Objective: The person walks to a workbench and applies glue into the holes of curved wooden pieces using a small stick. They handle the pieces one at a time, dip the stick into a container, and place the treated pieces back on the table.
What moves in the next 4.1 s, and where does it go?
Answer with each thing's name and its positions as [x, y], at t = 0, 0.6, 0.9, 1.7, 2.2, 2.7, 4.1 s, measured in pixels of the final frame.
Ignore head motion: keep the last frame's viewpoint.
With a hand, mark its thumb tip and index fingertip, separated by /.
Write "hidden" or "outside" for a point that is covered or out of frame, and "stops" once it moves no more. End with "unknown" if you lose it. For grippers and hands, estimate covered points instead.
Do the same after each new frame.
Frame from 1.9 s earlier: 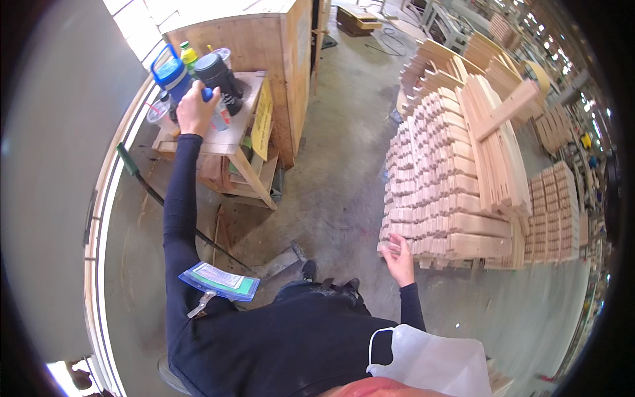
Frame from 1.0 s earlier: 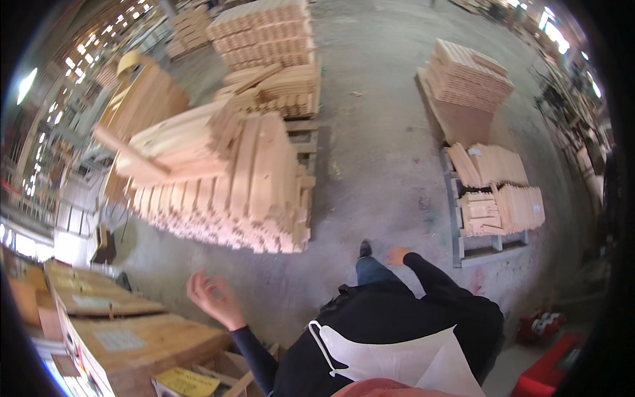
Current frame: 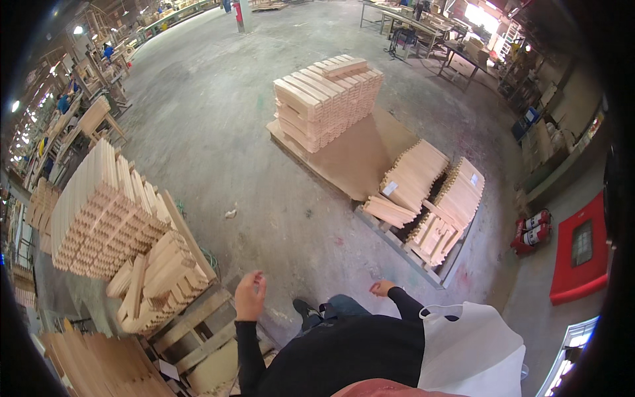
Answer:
left hand: [264, 280]/[261, 273] [270, 55]/[299, 57] [238, 35]/[250, 39] [186, 28]/[187, 32] [186, 23]/[187, 27] [194, 13]/[195, 16] outside
right hand: [371, 292]/[370, 291] [328, 219]/[330, 222] [292, 142]/[292, 143] [258, 119]/[259, 121] [225, 78]/[226, 80] [236, 67]/[238, 70] [259, 15]/[260, 16]

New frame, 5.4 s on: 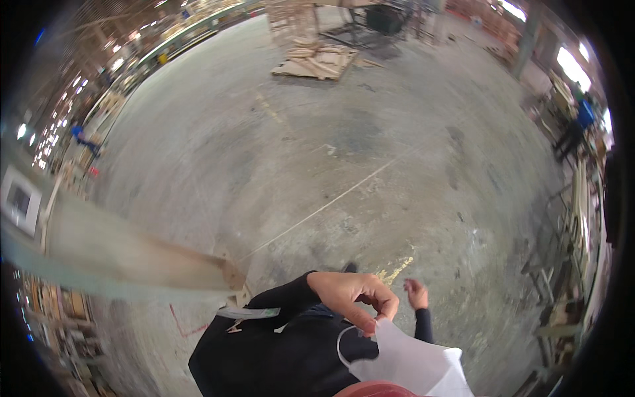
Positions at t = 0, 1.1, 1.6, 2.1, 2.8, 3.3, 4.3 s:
left hand: [372, 337]/[367, 327] [499, 70]/[498, 71] [504, 51]/[504, 53] [518, 49]/[518, 50] [520, 46]/[521, 46] [528, 47]/[528, 47] [527, 42]/[527, 43]
right hand: [407, 283]/[406, 280] [492, 167]/[491, 170] [495, 166]/[495, 170] [509, 140]/[509, 144] [518, 117]/[517, 120] [524, 100]/[524, 104] [523, 89]/[523, 90]

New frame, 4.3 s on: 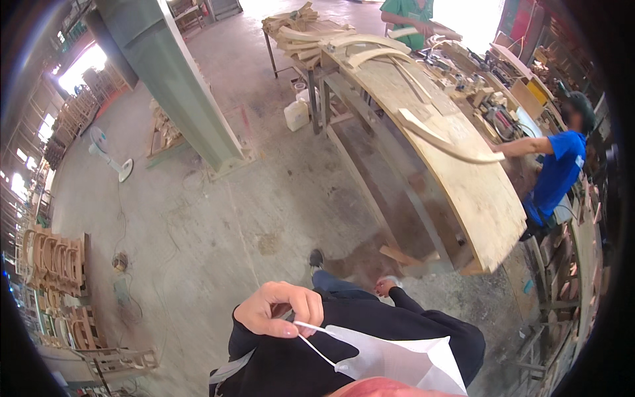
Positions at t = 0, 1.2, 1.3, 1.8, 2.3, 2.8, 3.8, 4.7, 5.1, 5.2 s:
left hand: [291, 332]/[298, 330] [250, 93]/[256, 90] [248, 114]/[249, 109] [252, 97]/[252, 95] [261, 65]/[262, 65] [261, 49]/[264, 48] [277, 43]/[280, 45] [292, 50]/[286, 53] stops
right hand: [374, 290]/[373, 291] [279, 132]/[283, 132] [285, 133]/[290, 133] [287, 111]/[291, 112] [288, 37]/[288, 37] [277, 25]/[279, 27] [300, 32]/[304, 31] [299, 41]/[305, 42] stops

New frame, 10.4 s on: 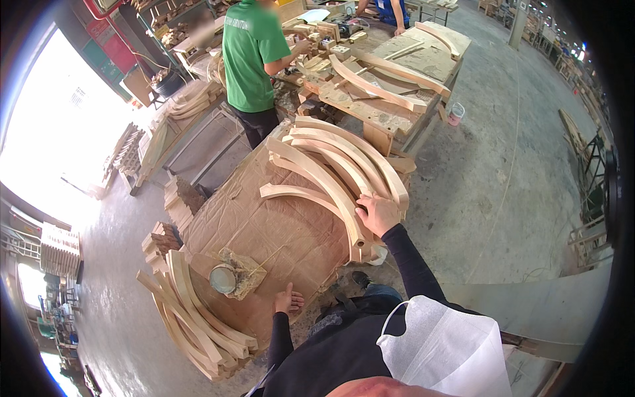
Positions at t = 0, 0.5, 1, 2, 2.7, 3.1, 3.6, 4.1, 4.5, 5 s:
curved wooden piece: [365, 147] [365, 147] [365, 147] [365, 147] [365, 147] [365, 147] [365, 147] [365, 147] [355, 140] [355, 130]
right hand: [359, 209]/[361, 202] [355, 209]/[359, 204] [354, 208]/[359, 205] [356, 210]/[359, 205] [357, 209]/[359, 204] [357, 209]/[360, 204] [359, 209]/[361, 205] [359, 209]/[362, 203] [376, 165]/[385, 155] [388, 160]/[396, 153]

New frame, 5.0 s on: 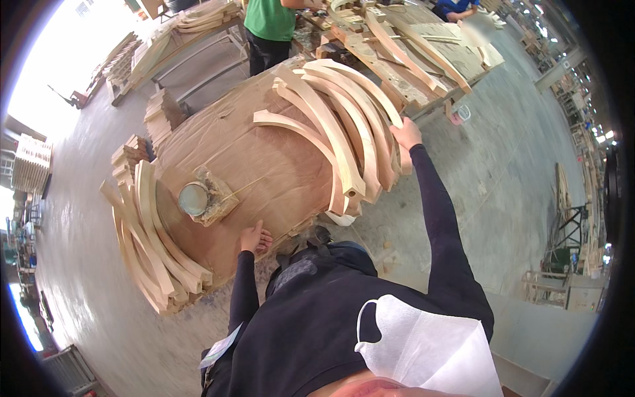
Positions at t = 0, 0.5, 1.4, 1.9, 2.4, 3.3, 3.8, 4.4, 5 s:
curved wooden piece: [369, 86] [374, 62] [243, 180] [156, 159] [148, 203] [157, 212] [155, 214] [150, 205] [142, 192]
thin wooden glue stick: [237, 191] [237, 191] [237, 191] [237, 191] [237, 191] [235, 180] [244, 180] [242, 177] [215, 184]
left hand: [260, 219]/[268, 234] [267, 219]/[274, 231] [194, 256]/[177, 239] [179, 247]/[175, 245] [171, 247]/[175, 238] [167, 231]/[177, 225] [167, 234]/[176, 226] [160, 222]/[171, 217] [149, 208]/[166, 199]
right hand: [392, 126]/[401, 123] [402, 117]/[411, 101] [283, 165]/[253, 151] [282, 135]/[269, 119] [264, 171]/[265, 183] [215, 189]/[220, 187] [233, 183]/[233, 182] [234, 177]/[238, 179] [200, 183]/[203, 187]

